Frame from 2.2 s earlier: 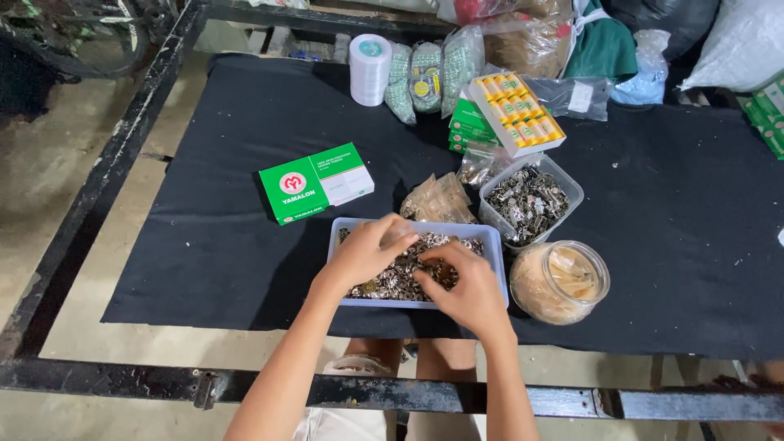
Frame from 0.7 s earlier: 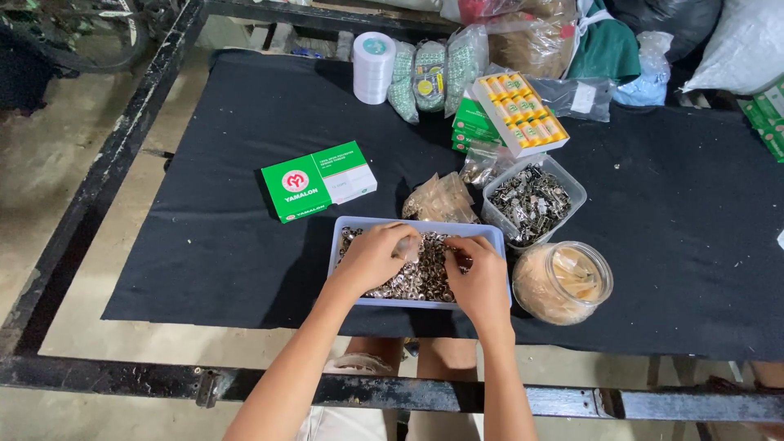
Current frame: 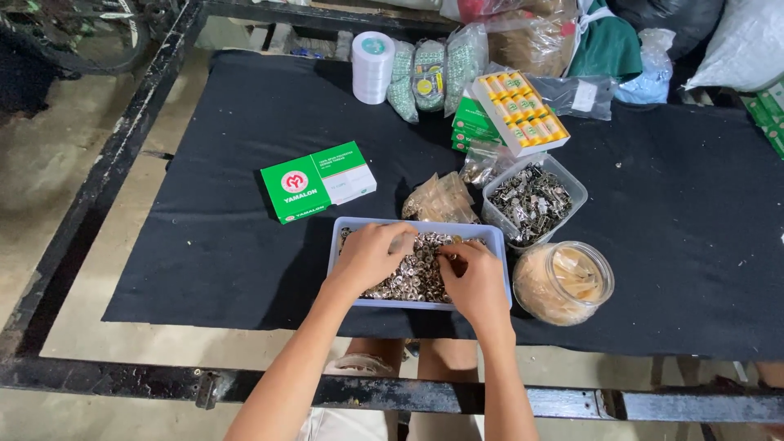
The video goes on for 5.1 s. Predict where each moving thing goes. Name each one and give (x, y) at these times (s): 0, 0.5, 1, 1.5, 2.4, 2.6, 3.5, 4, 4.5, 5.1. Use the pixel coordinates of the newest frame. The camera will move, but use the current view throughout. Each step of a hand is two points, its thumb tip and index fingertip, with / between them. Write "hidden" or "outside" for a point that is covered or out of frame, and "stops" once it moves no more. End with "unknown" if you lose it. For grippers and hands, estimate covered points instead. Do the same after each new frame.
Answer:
small clear plastic zip bag: (402, 244) (402, 252) (395, 256) (400, 260) (405, 250) (408, 250) (407, 257) (395, 234) (405, 217) (408, 230)
left hand: (404, 250)/(416, 236) (413, 259)/(418, 245) (412, 275)/(413, 253) (421, 274)/(425, 257) (429, 257)/(435, 247) (429, 260)/(434, 238) (413, 273)/(430, 249) (407, 226)/(416, 225) (407, 223)/(413, 206) (425, 243)/(425, 218)
right hand: (446, 259)/(441, 251) (443, 255)/(445, 242) (425, 277)/(430, 250) (441, 253)/(443, 244) (437, 259)/(432, 252) (445, 252)/(442, 245) (426, 259)/(419, 248) (415, 281)/(413, 267) (420, 275)/(415, 265) (420, 280)/(412, 277)

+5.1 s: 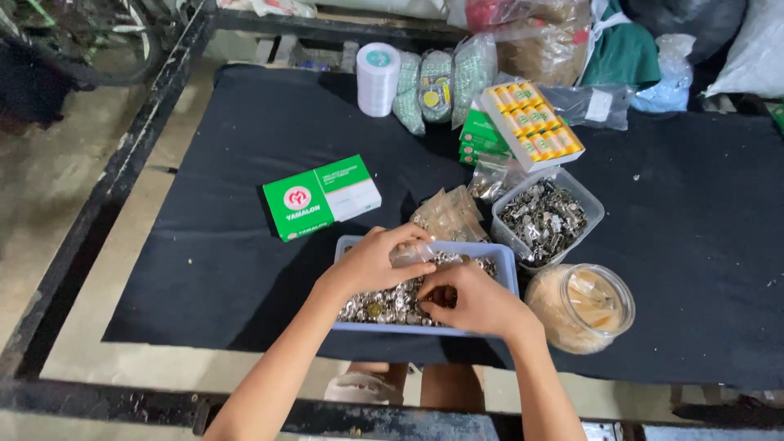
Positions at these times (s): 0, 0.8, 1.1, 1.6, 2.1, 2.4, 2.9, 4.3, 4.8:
left hand: (429, 268)/(430, 240) (433, 276)/(429, 244) (432, 285)/(430, 248) (435, 280)/(438, 243) (412, 236)/(427, 233) (419, 237)/(433, 233) (424, 247)/(435, 231) (426, 260)/(434, 249) (423, 260)/(429, 248)
right hand: (423, 306)/(416, 302) (453, 252)/(444, 250) (449, 254)/(441, 251) (443, 262)/(425, 257) (417, 317)/(413, 312) (419, 308)/(410, 302) (415, 300)/(407, 295) (440, 261)/(432, 252) (444, 252)/(446, 245)

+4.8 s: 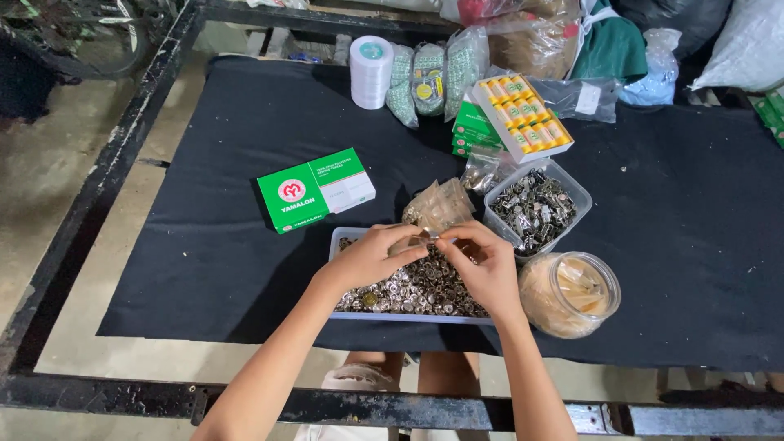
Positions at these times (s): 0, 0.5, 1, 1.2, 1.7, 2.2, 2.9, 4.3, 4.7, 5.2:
small clear plastic zip bag: (409, 243) (406, 253) (404, 231) (397, 220) (399, 228) (400, 225) (412, 243) (408, 240) (414, 250) (413, 251)
left hand: (419, 251)/(425, 240) (425, 269)/(434, 241) (415, 239)/(423, 225) (411, 234)/(409, 214) (418, 246)/(411, 226) (411, 237)/(409, 234) (426, 256)/(417, 241) (421, 247)/(413, 235) (425, 253)/(419, 232) (426, 252)/(417, 227)
right hand: (439, 243)/(441, 236) (416, 262)/(412, 254) (456, 237)/(453, 239) (416, 287)/(412, 275) (412, 301)/(413, 284) (418, 306)/(418, 285) (447, 265)/(442, 253) (454, 263)/(442, 253) (447, 270)/(434, 257) (437, 278)/(428, 261)

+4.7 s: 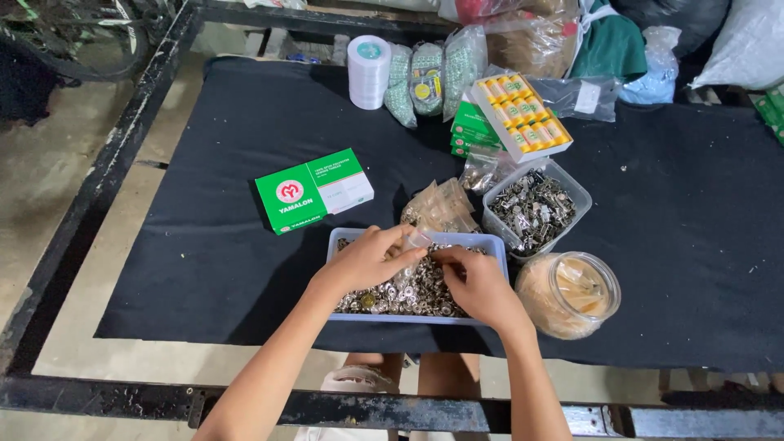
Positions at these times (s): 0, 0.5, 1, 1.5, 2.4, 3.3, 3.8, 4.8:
small clear plastic zip bag: (410, 249) (409, 250) (408, 244) (408, 244) (415, 278) (407, 254) (407, 261) (403, 242)
left hand: (421, 252)/(416, 231) (423, 251)/(413, 226) (420, 251)/(411, 224) (422, 251)/(409, 222) (411, 287)/(421, 281) (429, 277)/(419, 254) (425, 281)/(417, 263) (407, 247)/(412, 233)
right hand: (445, 269)/(431, 256) (434, 277)/(425, 260) (439, 272)/(429, 256) (438, 271)/(429, 254) (444, 266)/(439, 255) (445, 255)/(436, 250) (431, 261)/(420, 251) (432, 264)/(429, 253)

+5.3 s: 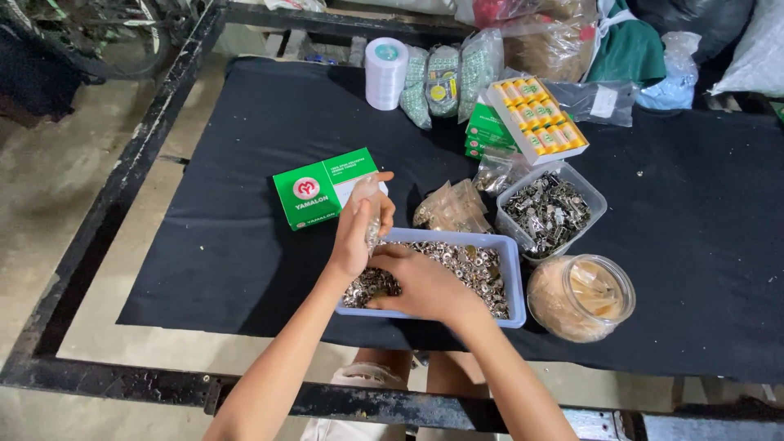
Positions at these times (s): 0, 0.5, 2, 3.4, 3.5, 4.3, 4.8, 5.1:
small clear plastic zip bag: (366, 206) (364, 207) (418, 255) (422, 275) (421, 275) (422, 276) (421, 256) (417, 255)
left hand: (366, 196)/(393, 177) (366, 198)/(388, 181) (420, 272)/(434, 251) (419, 285)/(434, 273) (421, 284)/(433, 274) (414, 292)/(431, 274) (415, 262)/(425, 262) (410, 266)/(419, 259)
right hand: (369, 306)/(366, 266) (358, 296)/(358, 271) (440, 280)/(430, 256) (459, 250)/(447, 228) (467, 248)/(449, 232) (449, 277)/(443, 268) (476, 261)/(462, 254) (469, 278)/(456, 280)

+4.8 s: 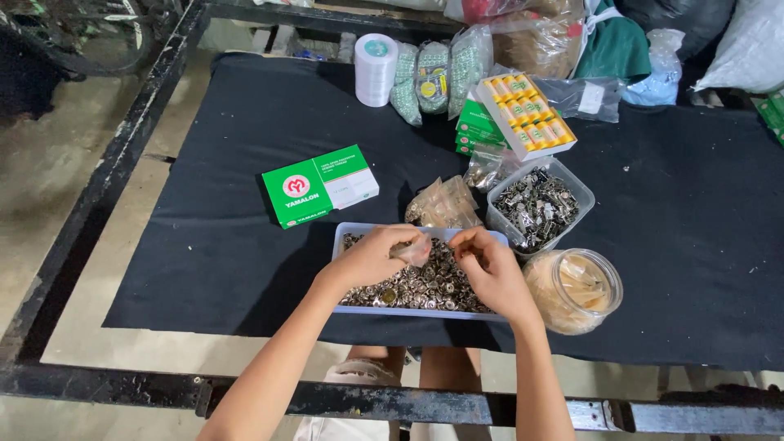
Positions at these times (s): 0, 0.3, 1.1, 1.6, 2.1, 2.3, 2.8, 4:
small clear plastic zip bag: (412, 251) (408, 250) (406, 249) (400, 243) (399, 240) (396, 241) (395, 237) (414, 256)
left hand: (406, 257)/(416, 257) (401, 261)/(410, 254) (418, 261)/(428, 251) (425, 256)/(421, 253) (425, 250)/(416, 251) (427, 251)/(416, 255) (419, 243)/(413, 255) (438, 284)/(423, 257)
right hand: (467, 255)/(453, 248) (460, 272)/(447, 274) (448, 256)/(440, 257) (455, 253)/(440, 253) (425, 264)/(425, 247) (427, 262)/(429, 249) (442, 260)/(435, 252) (447, 255)/(432, 245)

